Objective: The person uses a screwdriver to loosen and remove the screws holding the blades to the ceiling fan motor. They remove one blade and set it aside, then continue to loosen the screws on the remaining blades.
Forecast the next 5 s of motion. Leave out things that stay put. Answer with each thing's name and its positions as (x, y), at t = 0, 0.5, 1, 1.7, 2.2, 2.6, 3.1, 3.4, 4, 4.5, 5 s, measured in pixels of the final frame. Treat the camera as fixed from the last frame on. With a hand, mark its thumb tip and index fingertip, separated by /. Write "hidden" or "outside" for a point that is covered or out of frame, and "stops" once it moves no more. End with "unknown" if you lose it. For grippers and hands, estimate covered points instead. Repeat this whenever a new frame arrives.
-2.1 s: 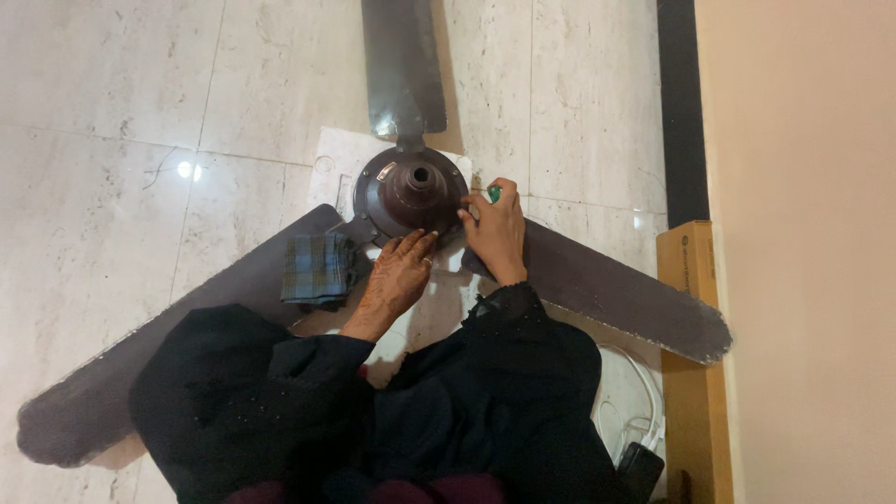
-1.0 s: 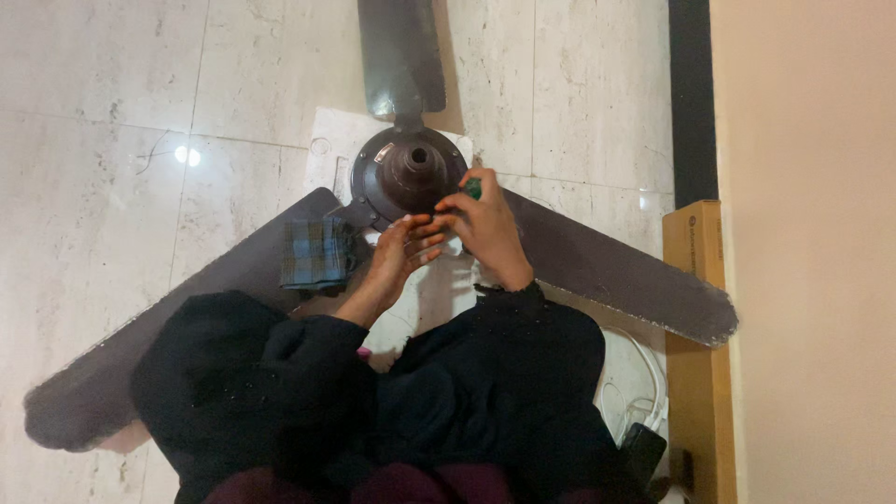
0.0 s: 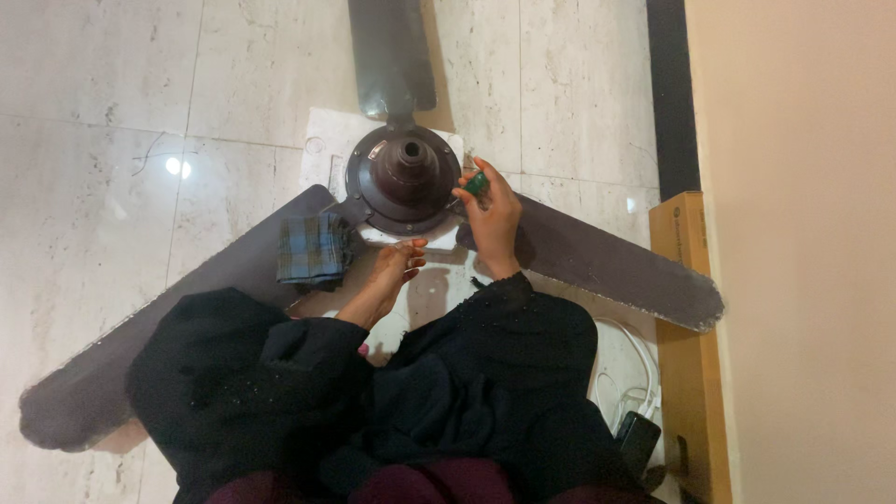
right hand: (457, 190)/(475, 157) (449, 189)/(474, 164) (445, 188)/(467, 163) (444, 185)/(462, 158) (443, 191)/(453, 159) (453, 192)/(460, 163) (458, 192)/(457, 160) (444, 194)/(456, 158) (459, 189)/(461, 164) (473, 188)/(470, 165) (458, 191)/(463, 167)

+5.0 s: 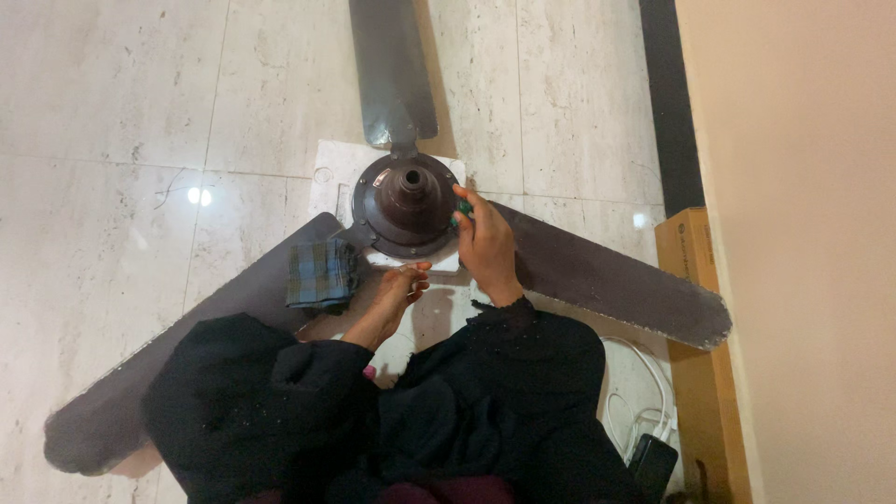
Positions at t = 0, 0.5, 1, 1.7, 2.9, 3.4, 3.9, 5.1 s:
right hand: (456, 213)/(461, 190) (454, 212)/(455, 191) (454, 218)/(460, 196) (484, 218)/(464, 200) (471, 217)/(469, 199) (472, 214)/(477, 196) (479, 218)/(470, 202) (485, 214)/(471, 198)

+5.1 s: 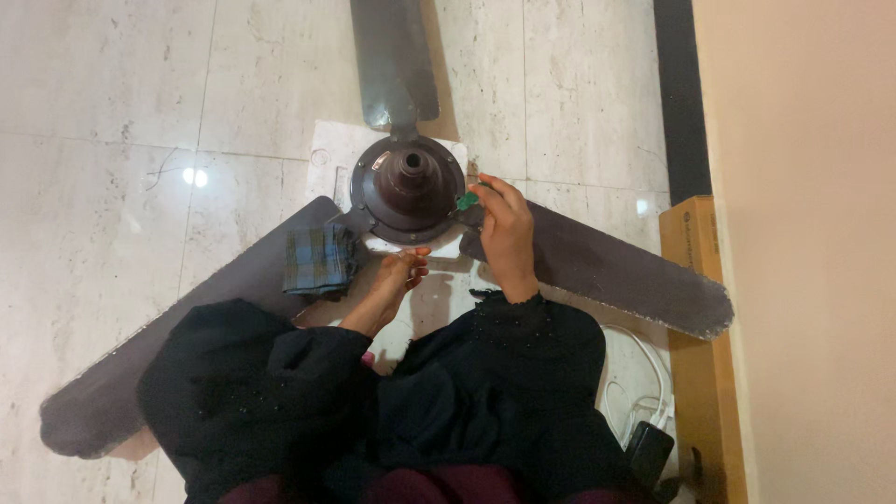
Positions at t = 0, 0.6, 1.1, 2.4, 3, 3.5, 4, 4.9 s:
left hand: (414, 253)/(427, 254) (413, 253)/(426, 254) (410, 249)/(427, 254) (414, 258)/(428, 256) (411, 255)/(424, 255) (414, 241)/(426, 233) (382, 230)/(399, 222) (421, 246)/(434, 242)
right hand: (488, 200)/(474, 183) (486, 198)/(482, 181) (491, 199)/(485, 179) (474, 203)/(475, 182) (492, 204)/(483, 176) (480, 204)/(479, 176) (479, 204)/(474, 187) (469, 199)/(486, 181)

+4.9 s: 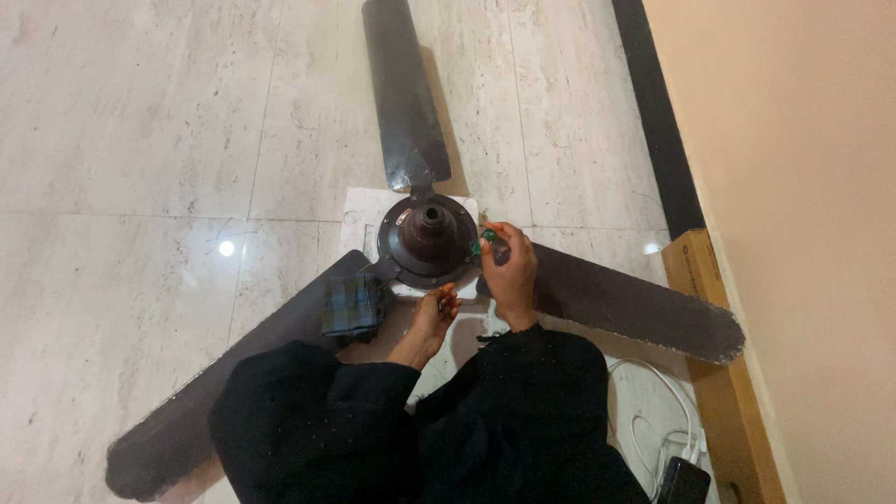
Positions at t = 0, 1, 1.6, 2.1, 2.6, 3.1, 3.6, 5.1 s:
right hand: (482, 241)/(495, 225) (472, 245)/(488, 229) (464, 251)/(478, 226) (476, 249)/(478, 230) (469, 249)/(478, 239) (469, 249)/(482, 228) (468, 246)/(486, 229) (469, 242)/(480, 222)

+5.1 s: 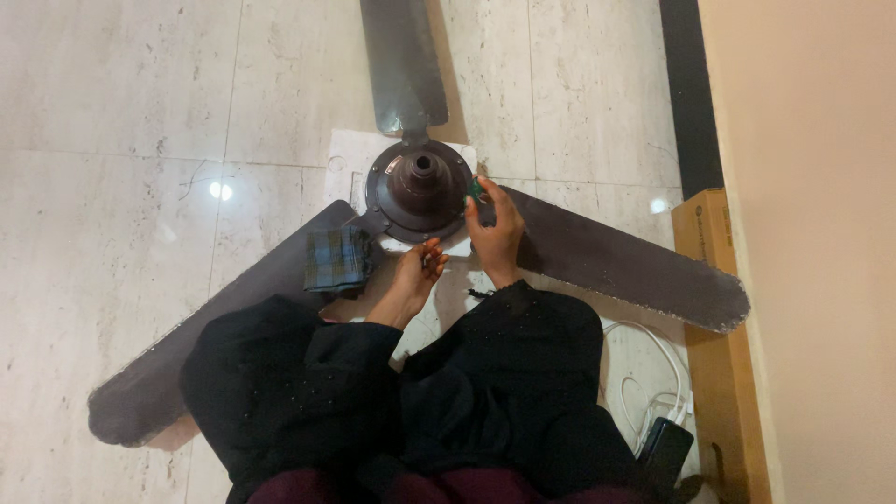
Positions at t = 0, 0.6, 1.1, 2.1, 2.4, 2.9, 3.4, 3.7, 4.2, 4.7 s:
green-handled screwdriver: (476, 189) (478, 190) (481, 195) (480, 202) (511, 196) (481, 207) (448, 241) (419, 250) (416, 263) (416, 263)
dark brown fan blade: (616, 262) (616, 262) (616, 262) (616, 262) (616, 262) (616, 262) (616, 262) (616, 262) (612, 259) (638, 252)
left hand: (422, 247)/(436, 242) (426, 250)/(437, 245) (426, 255)/(437, 249) (431, 257)/(436, 246) (425, 253)/(435, 246) (420, 250)/(433, 246) (411, 244)/(434, 242) (407, 247)/(425, 244) (403, 242)/(421, 264) (402, 242)/(422, 264)
right hand: (468, 200)/(481, 177) (474, 198)/(482, 178) (477, 201)/(489, 180) (479, 206)/(482, 185) (501, 202)/(486, 193) (466, 223)/(466, 220) (436, 269)/(426, 246) (412, 255)/(418, 214) (550, 268)/(556, 281) (571, 253)/(575, 248)

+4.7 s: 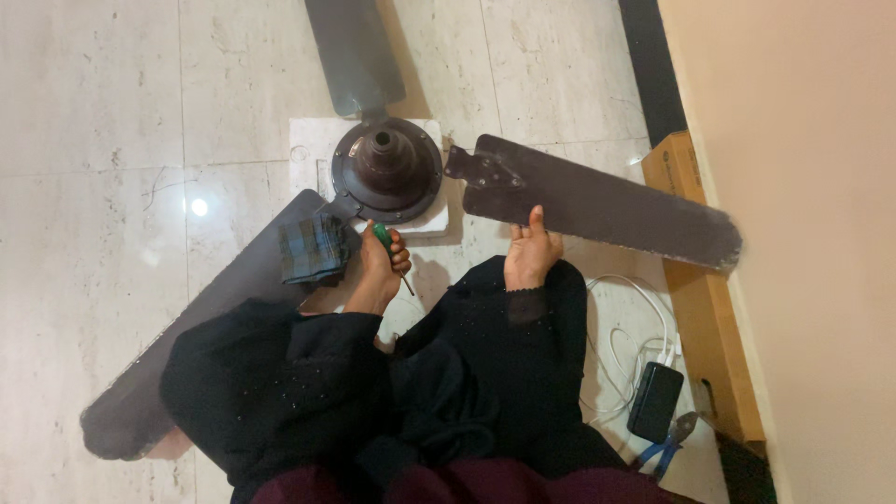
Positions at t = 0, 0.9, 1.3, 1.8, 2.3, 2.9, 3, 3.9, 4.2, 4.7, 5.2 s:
green-handled screwdriver: (385, 241) (400, 245) (407, 241) (414, 230) (390, 249) stops
dark brown fan blade: (599, 202) (606, 81) (593, 91) (575, 117) stops
left hand: (369, 222)/(391, 241) (380, 223)/(408, 238) (390, 222)/(412, 239) (397, 197)/(415, 221) (383, 222)/(391, 235) (377, 219)/(384, 227) (376, 219)/(386, 225) (377, 220)/(388, 225) (376, 220)/(388, 224) (376, 220)/(387, 227) (377, 221)/(385, 231)
right hand: (537, 211)/(541, 206) (628, 124)/(642, 105) (616, 127)/(631, 113) (619, 129)/(630, 113) (406, 251)/(401, 242) (433, 173)/(425, 159) (432, 172)/(423, 159) (427, 176)/(433, 164) (429, 176)/(438, 163) stops

